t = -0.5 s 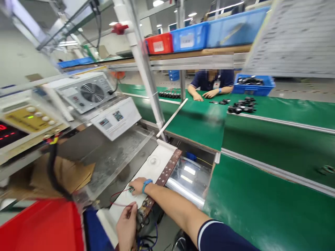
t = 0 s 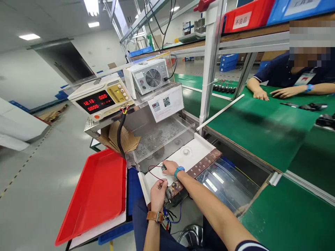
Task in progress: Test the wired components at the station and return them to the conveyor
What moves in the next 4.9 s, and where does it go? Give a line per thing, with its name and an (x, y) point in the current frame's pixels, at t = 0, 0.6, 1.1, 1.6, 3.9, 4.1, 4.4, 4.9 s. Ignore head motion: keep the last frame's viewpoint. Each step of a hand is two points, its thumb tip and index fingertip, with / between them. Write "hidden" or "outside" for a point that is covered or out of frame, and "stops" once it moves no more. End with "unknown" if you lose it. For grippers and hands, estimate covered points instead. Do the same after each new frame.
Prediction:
small round component with red and black wires: (164, 167) (164, 167) (167, 166) (166, 166) (273, 110) (273, 110) hidden hidden
small round component with red and black wires: hidden hidden hidden hidden hidden outside (225, 181) (161, 190)
left hand: (168, 180)/(167, 181) (172, 177)/(173, 178) (176, 177)/(173, 179) unknown
right hand: (163, 172)/(163, 166) (163, 171)/(164, 164) (163, 171)/(165, 165) (164, 169)/(166, 164) (327, 171)/(331, 164) (318, 169)/(320, 168) (233, 172)/(233, 171) (179, 174)/(183, 173)

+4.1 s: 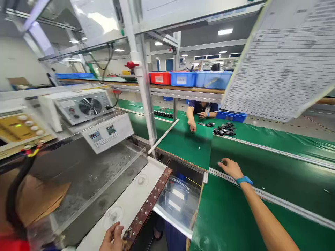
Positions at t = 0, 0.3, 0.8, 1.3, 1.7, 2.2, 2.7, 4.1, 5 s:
small round component with red and black wires: (224, 162) (172, 191) (121, 229) (124, 224) (125, 223) (125, 222) (125, 221) (92, 235) (100, 229)
left hand: (119, 224)/(119, 222) (138, 229)/(142, 221) outside/(122, 243) (139, 240)/(128, 234) outside (148, 248)/(132, 241) (146, 249)/(128, 244) outside (107, 241)/(97, 240)
right hand: (220, 164)/(221, 162) (177, 188)/(178, 187) (130, 217)/(136, 213) (132, 218)/(137, 213) (132, 218)/(137, 212) (133, 217)/(137, 212) (132, 217)/(137, 212) (103, 220)/(112, 223) (106, 213)/(113, 213)

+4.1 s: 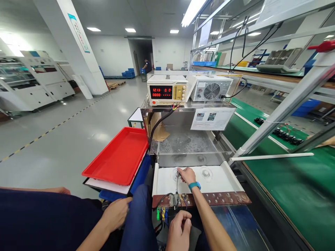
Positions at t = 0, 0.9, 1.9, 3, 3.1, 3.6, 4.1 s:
small round component with red and black wires: (179, 172) (180, 173) (186, 172) (184, 172) (184, 172) (182, 172) (180, 174)
left hand: (163, 202)/(166, 201) (177, 182)/(172, 175) (191, 191)/(193, 197) (187, 185)/(185, 190) (187, 185)/(184, 191) (184, 187)/(183, 192) (182, 187)/(183, 190)
right hand: (179, 168)/(182, 176) (179, 166)/(181, 170) (179, 175)/(179, 171) stops

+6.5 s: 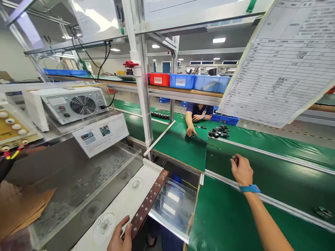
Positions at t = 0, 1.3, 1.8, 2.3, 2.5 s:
small round component with red and black wires: (236, 160) outside (85, 238) (90, 233) (94, 232)
left hand: (129, 220)/(128, 215) outside (104, 240)/outside (113, 237)/outside unknown
right hand: (230, 160)/(233, 155) (94, 244)/(98, 229) (98, 240)/(100, 228) stops

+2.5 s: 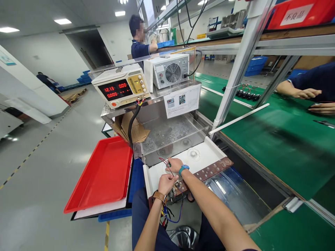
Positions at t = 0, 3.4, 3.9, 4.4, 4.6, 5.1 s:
small round component with red and black wires: (169, 165) (308, 135) hidden hidden hidden hidden
small round component with red and black wires: hidden hidden hidden (229, 188) (185, 171) (169, 164)

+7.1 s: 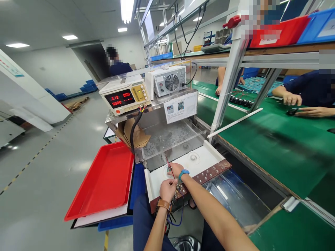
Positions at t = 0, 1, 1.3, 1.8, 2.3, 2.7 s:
small round component with red and black wires: (170, 170) (182, 156) (273, 146) (313, 130) (313, 130) hidden
small round component with red and black wires: hidden outside outside outside outside (210, 161)
left hand: (176, 179)/(177, 185) (173, 176)/(173, 177) (173, 175)/(172, 173) unknown
right hand: (168, 174)/(170, 168) (179, 156)/(182, 155) (263, 143)/(268, 145) (330, 179)/outside outside (201, 166)/(202, 158)

